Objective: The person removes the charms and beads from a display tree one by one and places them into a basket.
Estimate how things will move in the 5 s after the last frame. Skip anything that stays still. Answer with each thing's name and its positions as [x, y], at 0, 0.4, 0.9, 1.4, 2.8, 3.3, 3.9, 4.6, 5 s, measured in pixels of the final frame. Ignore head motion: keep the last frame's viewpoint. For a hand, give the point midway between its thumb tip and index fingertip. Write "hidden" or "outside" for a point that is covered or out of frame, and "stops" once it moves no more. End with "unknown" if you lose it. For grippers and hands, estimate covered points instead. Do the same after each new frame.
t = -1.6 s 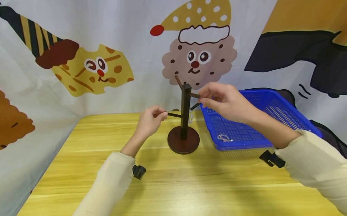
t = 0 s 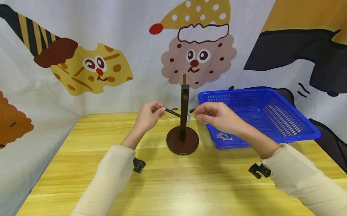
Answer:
clear bead bracelet: [189, 118] [189, 118] [189, 118] [189, 119] [195, 117] [202, 109] [216, 104] [246, 117] [245, 130]
right hand: [196, 117] [194, 123] [191, 124] [192, 125] [197, 118] [206, 109] [222, 101] [246, 109] [246, 121]

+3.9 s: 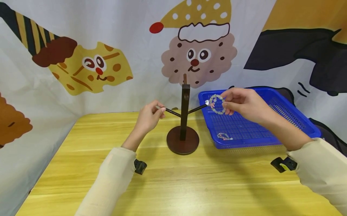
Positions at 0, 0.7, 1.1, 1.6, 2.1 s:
clear bead bracelet: [217, 104] [247, 117] [245, 129] [231, 137] [231, 137]
left hand: [166, 108] [166, 109] [166, 109] [166, 109] [145, 110]
right hand: [223, 101] [246, 109] [247, 121] [246, 124] [252, 111]

